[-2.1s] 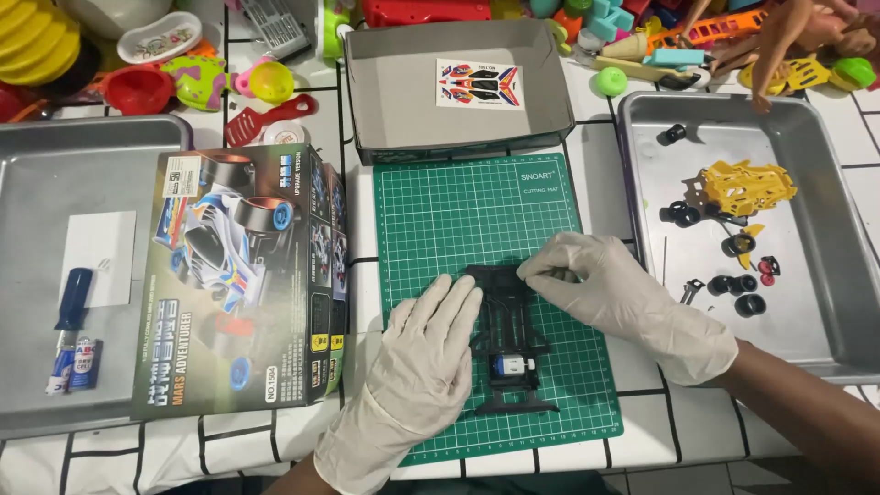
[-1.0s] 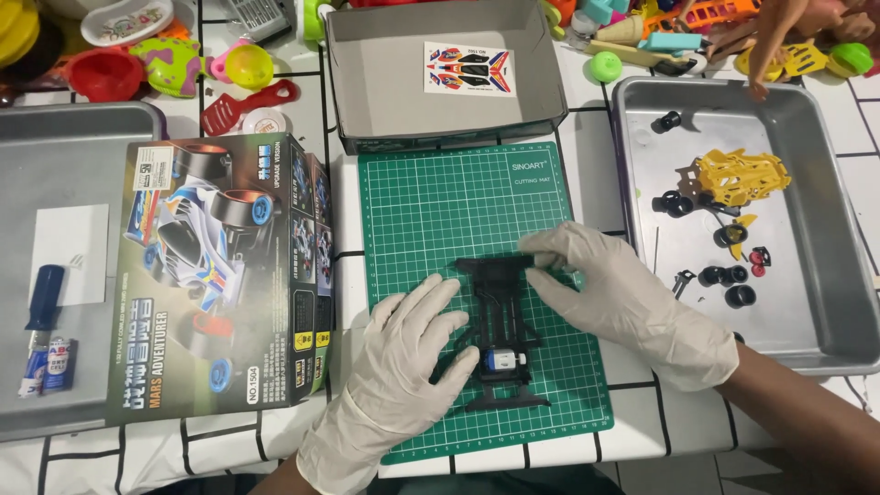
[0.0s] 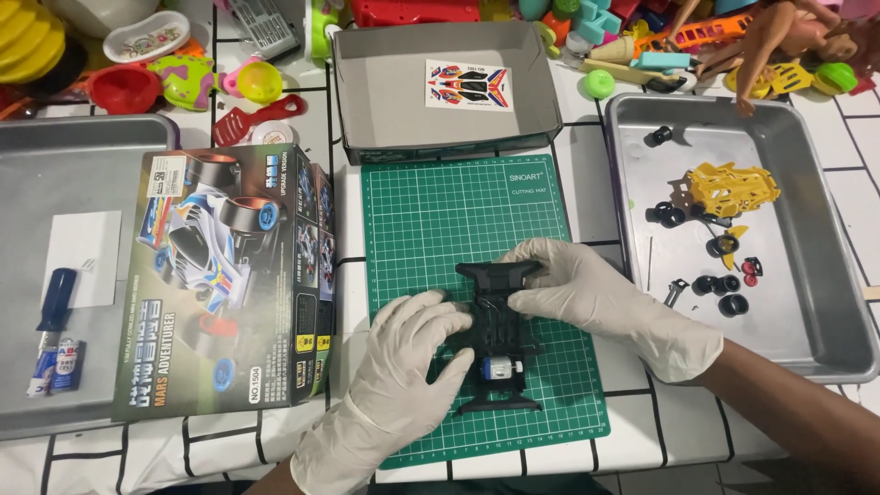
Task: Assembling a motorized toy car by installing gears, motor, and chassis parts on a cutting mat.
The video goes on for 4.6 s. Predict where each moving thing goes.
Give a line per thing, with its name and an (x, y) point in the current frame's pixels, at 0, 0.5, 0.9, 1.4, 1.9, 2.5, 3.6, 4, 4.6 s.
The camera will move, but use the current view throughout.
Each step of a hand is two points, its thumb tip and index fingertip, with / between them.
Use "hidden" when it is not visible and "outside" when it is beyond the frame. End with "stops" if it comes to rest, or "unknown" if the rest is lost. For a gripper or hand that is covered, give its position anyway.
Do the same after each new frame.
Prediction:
black toy car chassis with motor: (499, 336) (502, 338) (503, 338) (504, 341) (491, 335) (482, 341) stops
yellow car body shell: (733, 188) (733, 188) (733, 188) (733, 188) (733, 188) (733, 188) (753, 164) (810, 210) (786, 195)
narrow black plastic clip: (675, 293) (675, 293) (675, 293) (675, 293) (675, 293) (675, 293) (675, 293) (675, 293) (652, 290)
left hand: (468, 356)/(470, 325) (483, 332)/(476, 311) (486, 335)/(479, 314) (491, 336)/(485, 311) (475, 328)/(471, 298) (458, 310)/(458, 306) (454, 311)/(454, 302) (457, 317)/(453, 298) (463, 317)/(456, 292)
right hand: (510, 300)/(501, 275) (507, 300)/(501, 275) (503, 301)/(486, 269) (502, 304)/(480, 269) (582, 263)/(552, 231) (788, 228)/(772, 215) (744, 196)/(733, 172) (805, 233)/(795, 213) (680, 306)/(665, 281)

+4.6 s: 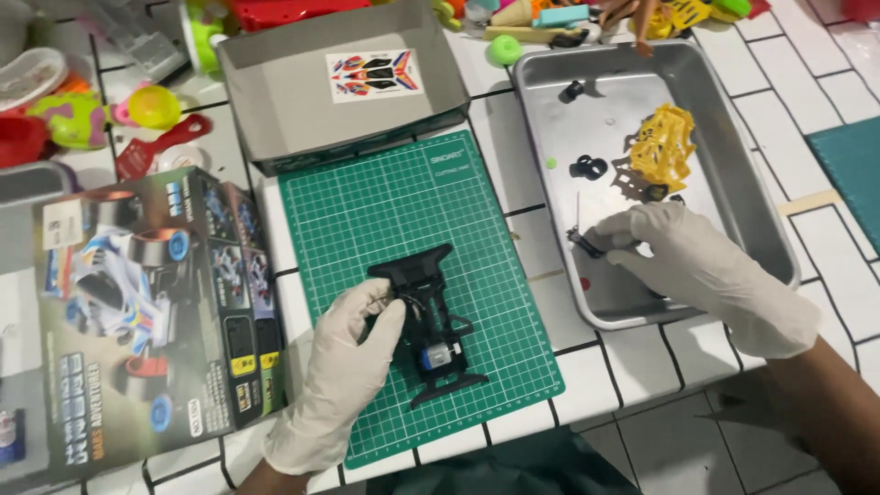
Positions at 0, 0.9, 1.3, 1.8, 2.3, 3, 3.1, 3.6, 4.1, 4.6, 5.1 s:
yellow car body shell: (663, 147) (663, 147) (663, 147) (663, 147) (662, 119) (605, 138) stops
black plastic gear cover: hidden hidden hidden hidden (664, 153) (664, 153) (663, 140) (691, 142) (511, 234) (418, 271) (415, 274)
black rubber tire: (648, 190) (648, 190) (653, 190) (693, 208) stops
right hand: (612, 253)/(596, 232) (678, 200)/(652, 145) (661, 197)/(646, 184) (687, 162)/(689, 138) (720, 125)/(697, 124) (685, 117)/(665, 92) (672, 150)/(669, 124) (719, 153)/(694, 139) (538, 231)/(521, 221) (443, 282)/(429, 258) (438, 282)/(426, 253)

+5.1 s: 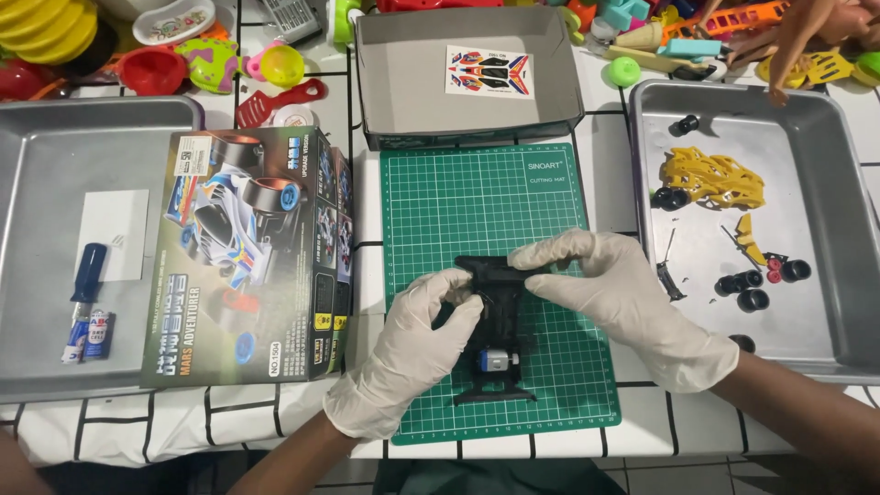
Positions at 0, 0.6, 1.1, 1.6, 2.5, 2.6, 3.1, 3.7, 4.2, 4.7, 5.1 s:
black plastic gear cover: (503, 275) (530, 246) (534, 243) (578, 236) (507, 280) (493, 278) (488, 279) (487, 280) (491, 276) stops
right hand: (523, 288)/(516, 257) (553, 258)/(547, 239) (552, 255)/(549, 238) (609, 242)/(612, 241) (534, 300)/(516, 266) (518, 300)/(498, 274) (507, 303)/(496, 278) (505, 307)/(491, 281) (520, 300)/(520, 287) (507, 299)/(514, 302) (498, 295)/(505, 301)

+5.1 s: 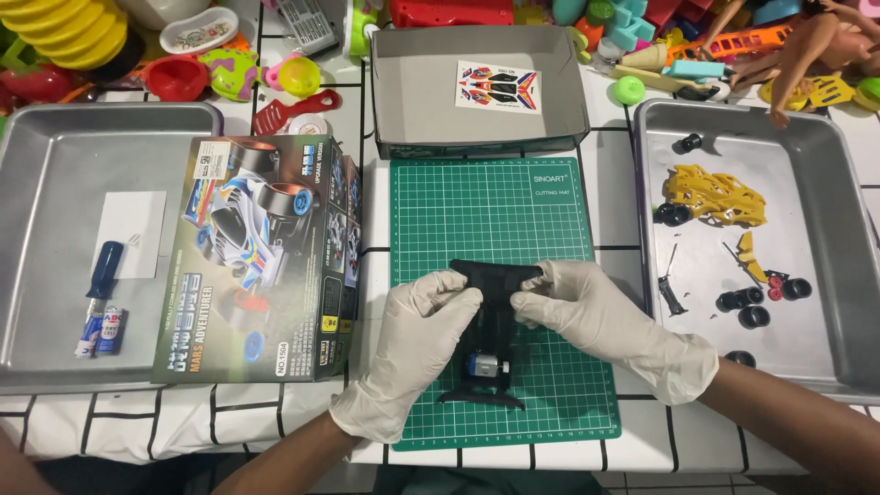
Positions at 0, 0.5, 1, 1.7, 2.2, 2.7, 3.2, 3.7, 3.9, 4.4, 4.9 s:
narrow black plastic clip: (670, 296) (670, 296) (670, 296) (670, 296) (669, 291) (668, 273) (543, 323) (495, 326) (491, 326) stops
left hand: (474, 299)/(474, 289) (485, 312)/(504, 305) (473, 288)/(456, 322) (475, 306)/(466, 297) (472, 305)/(469, 305) (477, 305)/(481, 305) (482, 308)/(476, 294) (479, 306)/(475, 288) (482, 306)/(476, 288) (477, 302)/(472, 296) (478, 302)/(473, 296)
right hand: (498, 302)/(505, 309) (518, 312)/(540, 318) (527, 289)/(514, 277) (752, 270)/(763, 241) (670, 304)/(669, 284) (683, 288)/(691, 299) (562, 325)/(548, 317) (521, 325)/(501, 319) (521, 324)/(500, 320) (549, 326)/(502, 314) (505, 333)/(491, 316)

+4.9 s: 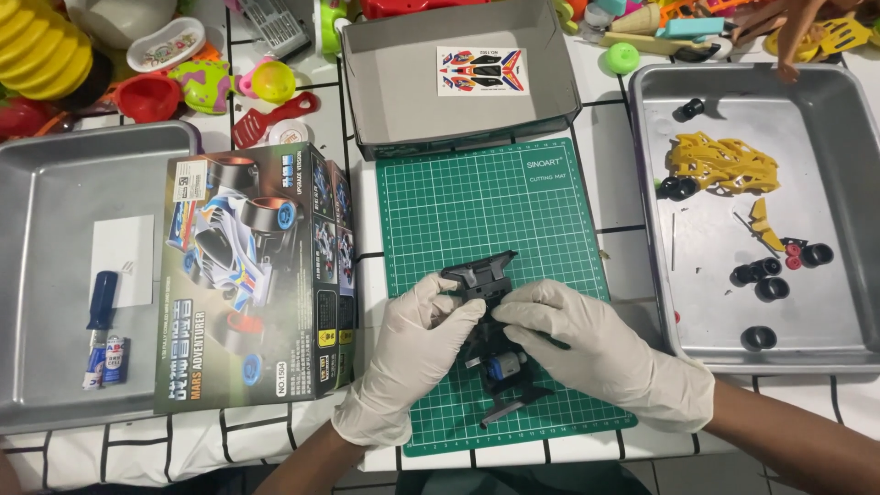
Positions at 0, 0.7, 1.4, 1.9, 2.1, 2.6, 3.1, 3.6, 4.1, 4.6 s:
black toy car chassis with motor: (496, 338) (494, 330) (496, 331) (497, 329) (494, 325) (502, 341) (505, 342) (503, 339) (516, 347) (519, 320)
thin metal axle: (674, 241) (674, 241) (674, 241) (674, 241) (674, 241) (674, 241) (674, 241) (677, 235) (681, 229) (805, 255)
left hand: (481, 303)/(476, 296) (482, 319)/(468, 283) (478, 310)/(474, 278) (486, 315)/(478, 290) (472, 307)/(431, 235) (480, 311)/(464, 264) (478, 315)/(462, 258) (468, 341)/(471, 289) (436, 342)/(522, 332) (494, 352)/(540, 294)
right hand: (513, 331)/(497, 316) (530, 307)/(536, 294) (510, 316)/(507, 307) (520, 314)/(514, 301) (548, 310)/(541, 271) (772, 256)/(761, 229) (788, 284)/(763, 269) (729, 240)/(687, 221) (696, 233)/(690, 247) outside/(795, 272)

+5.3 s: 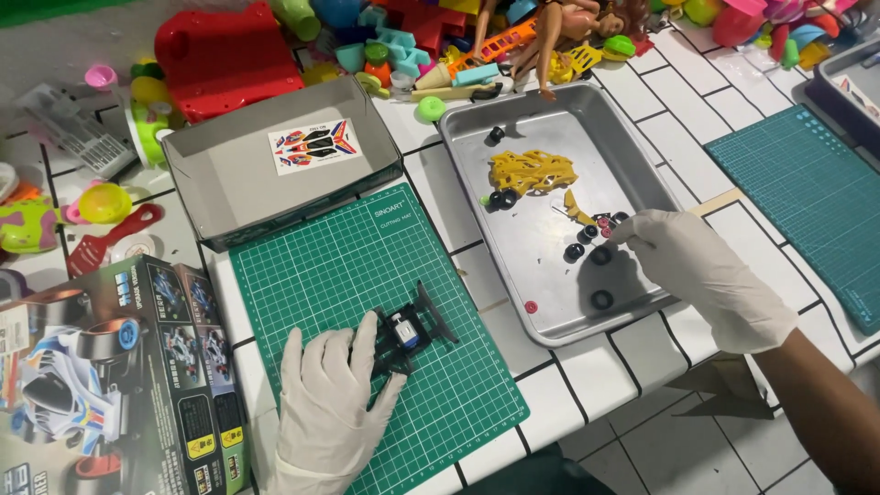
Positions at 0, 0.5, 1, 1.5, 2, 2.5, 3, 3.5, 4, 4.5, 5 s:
black rubber tire: (600, 256) (600, 256) (600, 256) (604, 249) (463, 342) (428, 336) (426, 343) (422, 353) (429, 362) (435, 371) (429, 377)
black wheel rim: (587, 234) (587, 234) (609, 245) (595, 246) (441, 350) (400, 342) (417, 345) (416, 353) (425, 362) (430, 370) (425, 376)
left hand: (403, 375)/(367, 317) (407, 375)/(364, 316) (404, 376)/(363, 317) (412, 377)/(395, 327) (448, 368)/(423, 328) (408, 348)/(393, 326) (419, 354)/(407, 324) (422, 367)/(403, 340) (430, 373)/(400, 336) (443, 404)/(423, 344) (422, 373)/(414, 343)
right hand: (636, 236)/(607, 246) (600, 238)/(581, 224) (602, 252)/(602, 247) (603, 258)/(592, 234) (458, 355)/(446, 348) (429, 351)/(426, 319) (430, 359)/(426, 324) (432, 367)/(425, 340) (453, 392)/(435, 349) (443, 389)/(447, 357) (444, 395)/(441, 344)

